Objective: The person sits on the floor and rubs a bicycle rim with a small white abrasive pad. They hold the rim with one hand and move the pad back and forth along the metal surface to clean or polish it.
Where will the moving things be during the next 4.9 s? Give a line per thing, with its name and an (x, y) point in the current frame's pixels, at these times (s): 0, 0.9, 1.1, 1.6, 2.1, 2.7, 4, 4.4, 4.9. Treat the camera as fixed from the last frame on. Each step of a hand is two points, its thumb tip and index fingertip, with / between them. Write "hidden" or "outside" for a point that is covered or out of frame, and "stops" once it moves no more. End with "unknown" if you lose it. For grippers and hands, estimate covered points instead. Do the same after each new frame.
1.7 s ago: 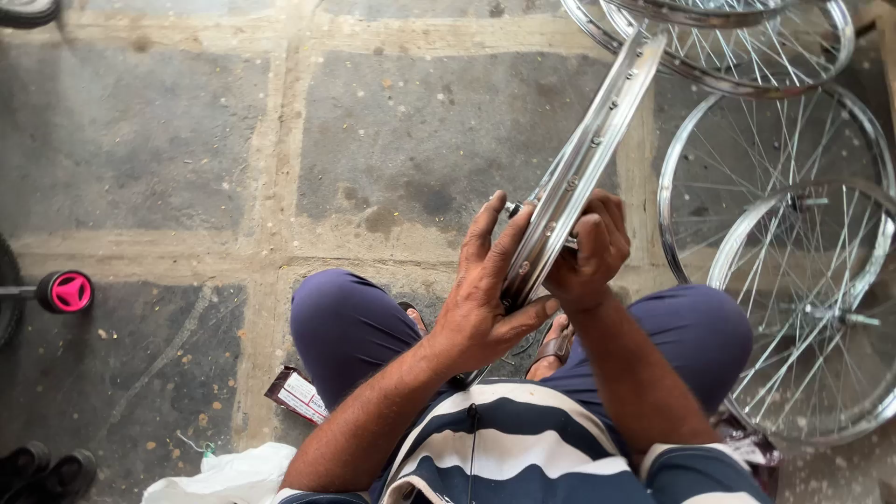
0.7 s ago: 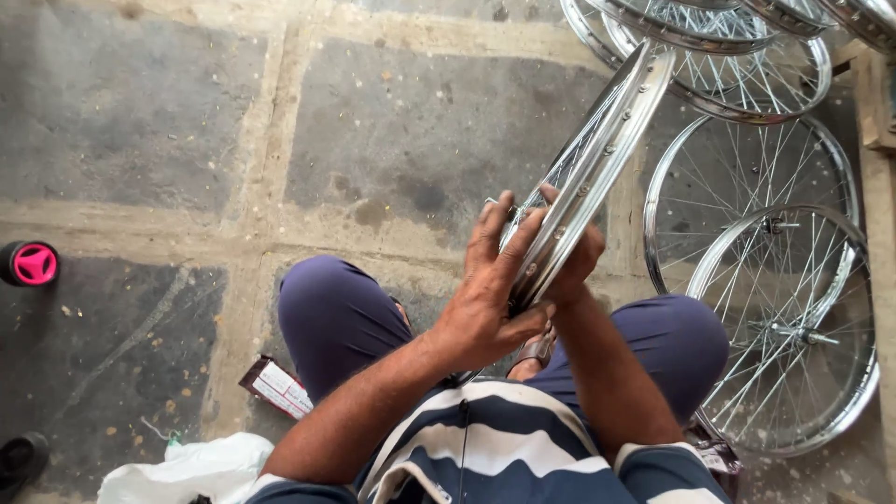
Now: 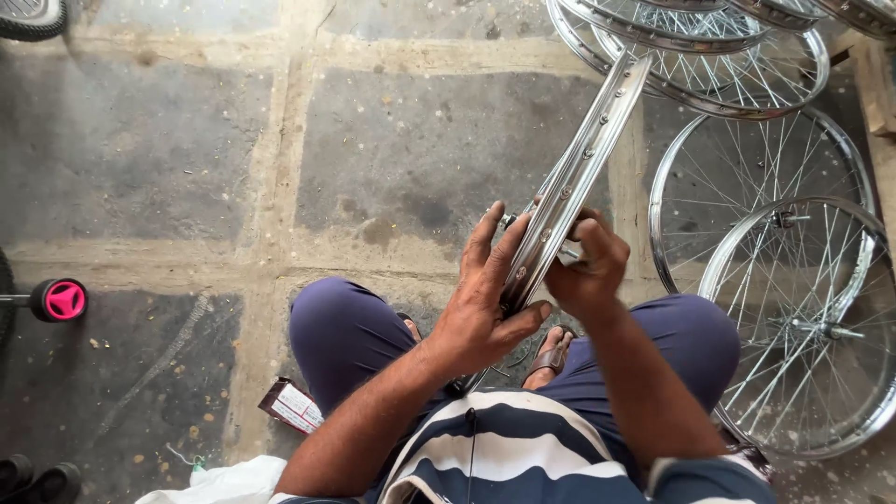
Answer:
chrome spoked bicycle wheel: (563, 203) (570, 212) (567, 217) (571, 205) (546, 204) (545, 206) (543, 211) (550, 210) (578, 227)
small round metal spoke wrench: (568, 252) hidden hidden hidden (554, 249) (552, 260) hidden hidden (780, 226)
left hand: (544, 315)/(521, 220) (554, 314)/(537, 220) (550, 316)/(534, 218) (534, 343)/(518, 252) (528, 311)/(512, 212) (550, 322)/(500, 216) (543, 325)/(487, 227) (558, 312)/(511, 215) (520, 216)/(530, 134)
right hand: (536, 248)/(552, 230) (536, 241)/(546, 204) (540, 251)/(534, 223) (578, 219)/(578, 200) (545, 259)/(551, 238) (525, 257)/(543, 228) (508, 253)/(506, 237) (540, 261)/(547, 223) (780, 242)/(797, 238)

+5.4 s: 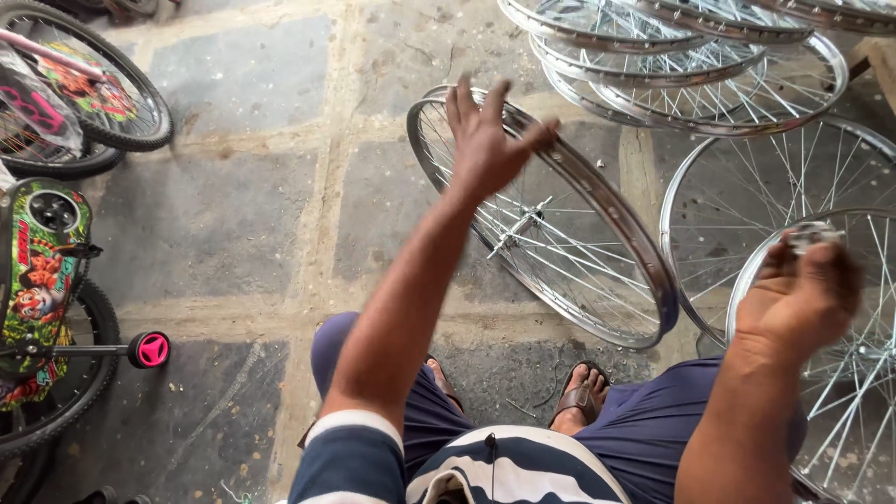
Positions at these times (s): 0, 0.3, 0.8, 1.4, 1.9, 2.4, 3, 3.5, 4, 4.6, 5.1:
chrome spoked bicycle wheel: (539, 221) (529, 226) (495, 251) (512, 233) (525, 240) (523, 230) (523, 232) (525, 231) (523, 232) (512, 249) (525, 241)
small round metal spoke wrench: (812, 237) (676, 227) (575, 222) (533, 260) (546, 269) hidden hidden (534, 281) (538, 268) (543, 253) (537, 281)
left hand: (551, 131)/(504, 87) (555, 153)/(467, 77) (497, 265)/(474, 191) (491, 330)/(469, 249) (504, 343)/(474, 261) (512, 344)/(478, 269) (500, 350)/(475, 271) (501, 347)/(475, 270) (500, 349)/(480, 274) (508, 301)/(485, 209) (502, 347)/(480, 261)
right hand: (816, 245)/(830, 248) (687, 231)/(696, 227) (581, 233)/(585, 219) (522, 274)/(529, 252) (516, 270)/(527, 247) (537, 278)/(516, 253) (495, 273)/(500, 252) (495, 271)/(514, 267) (528, 275)/(505, 254) (534, 280)/(551, 249) (525, 290)/(519, 269)

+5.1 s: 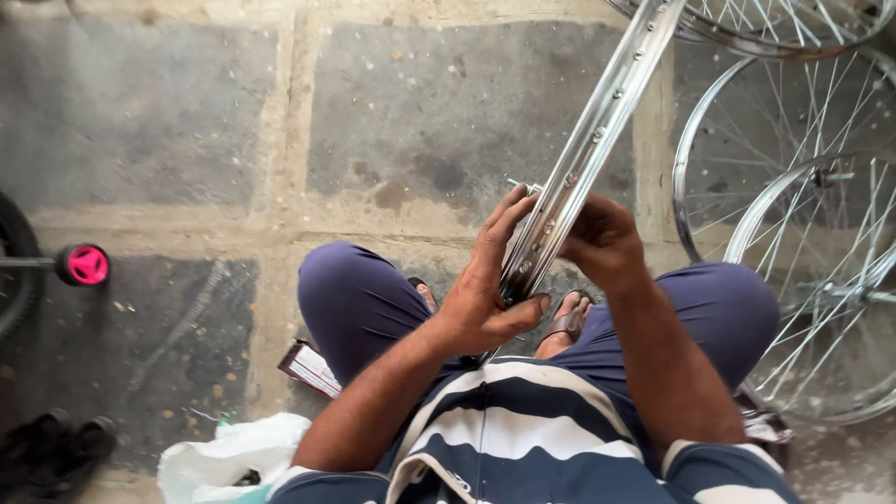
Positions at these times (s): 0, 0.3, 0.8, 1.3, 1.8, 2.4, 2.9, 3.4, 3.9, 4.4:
chrome spoked bicycle wheel: (574, 175) (570, 177) (580, 170) (582, 169) (577, 165) (584, 168) (577, 170) (564, 171) (552, 179) (580, 171)
small round metal spoke wrench: (580, 226) (574, 248) (576, 245) (575, 246) (573, 246) (586, 242) (576, 241) (566, 239) (577, 199) (584, 235)
left hand: (536, 304)/(521, 199) (544, 308)/(523, 207) (546, 304)/(524, 209) (550, 303)/(530, 207) (551, 300)/(521, 206) (539, 307)/(529, 208) (544, 303)/(523, 210) (542, 291)/(514, 199) (530, 266)/(519, 164) (550, 293)/(528, 187)
right hand: (559, 233)/(554, 207) (540, 244)/(556, 222) (547, 230)/(562, 208) (536, 248)/(534, 219) (537, 246)/(564, 222) (554, 230)/(572, 211) (547, 246)/(536, 213) (539, 233)/(558, 215) (588, 213)/(595, 193) (549, 214)/(581, 210)

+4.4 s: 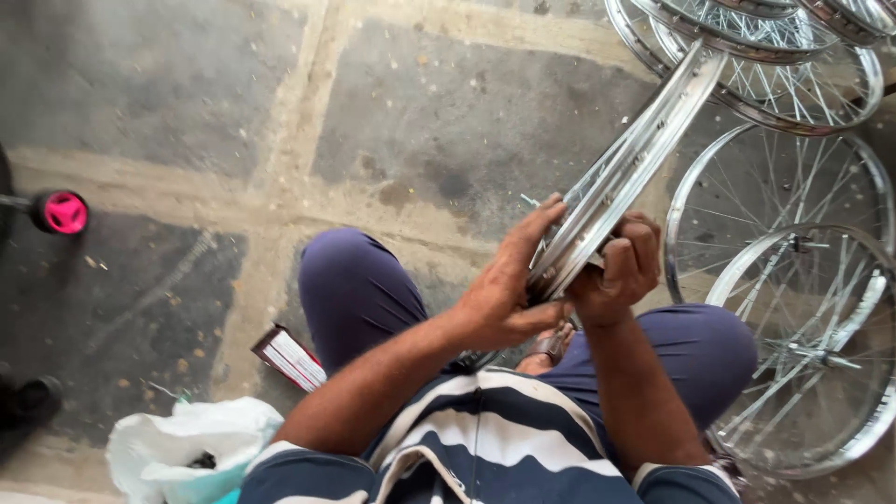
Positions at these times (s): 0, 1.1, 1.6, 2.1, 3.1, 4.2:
chrome spoked bicycle wheel: (605, 196) (596, 205) (591, 207) (592, 206) (585, 194) (594, 195)
right hand: (566, 233)/(598, 233) (563, 230)/(578, 197) (558, 241)/(585, 241) (573, 247)/(594, 212) (549, 249)/(573, 234) (573, 265)/(557, 233)

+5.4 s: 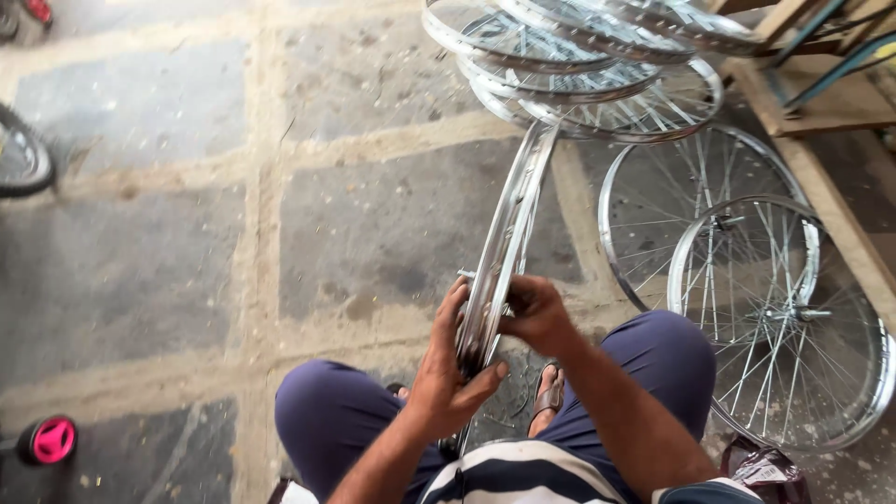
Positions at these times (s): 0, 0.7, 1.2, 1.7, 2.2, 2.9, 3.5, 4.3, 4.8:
chrome spoked bicycle wheel: (497, 266) (496, 273) (492, 266) (499, 262) (483, 263) (479, 266) (484, 269) (475, 277) (500, 270)
left hand: (500, 365)/(459, 286) (502, 374)/(456, 288) (498, 367)/(453, 285) (512, 377)/(465, 292) (496, 376)/(451, 295) (489, 382)/(444, 300) (490, 392)/(449, 307) (503, 312)/(451, 217) (494, 381)/(449, 290)
right hand: (491, 319)/(488, 289) (479, 329)/(480, 295) (472, 321)/(469, 293) (488, 329)/(505, 315) (477, 323)/(477, 297) (496, 329)/(470, 315) (502, 318)/(488, 298) (494, 320)/(494, 318) (507, 305)/(493, 287)

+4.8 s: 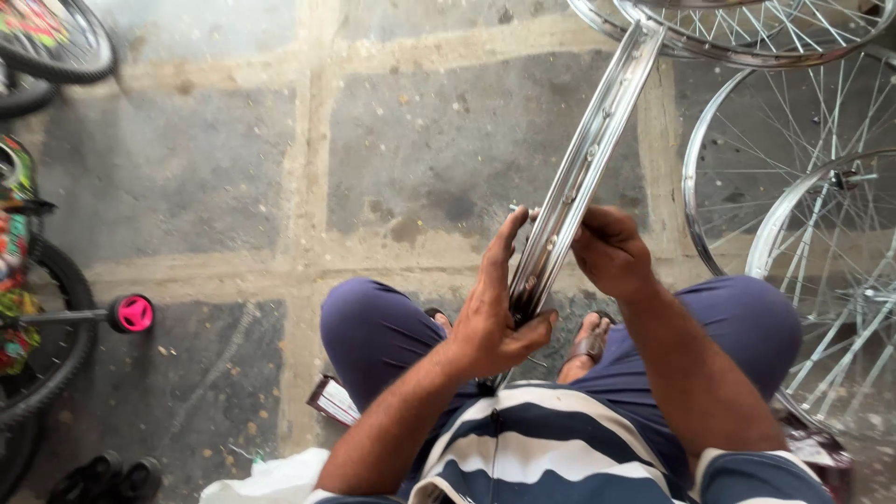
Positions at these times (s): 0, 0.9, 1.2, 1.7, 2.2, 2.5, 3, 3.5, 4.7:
small round metal spoke wrench: hidden hidden (580, 226) (567, 232) (584, 235) (593, 237) (588, 246) hidden hidden
left hand: (547, 319)/(510, 216) (565, 329)/(553, 230) (555, 323)/(535, 221) (538, 315)/(516, 216) (557, 311)/(518, 203) (554, 311)/(530, 203) (564, 313)/(530, 208) (552, 314)/(520, 214) (546, 321)/(517, 225)
right hand: (571, 239)/(558, 217) (575, 258)/(574, 227) (587, 234)/(585, 224) (560, 254)/(572, 232) (572, 240)/(561, 202) (553, 240)/(578, 225) (562, 229)/(581, 206) (533, 247)/(529, 216) (531, 235)/(526, 211)

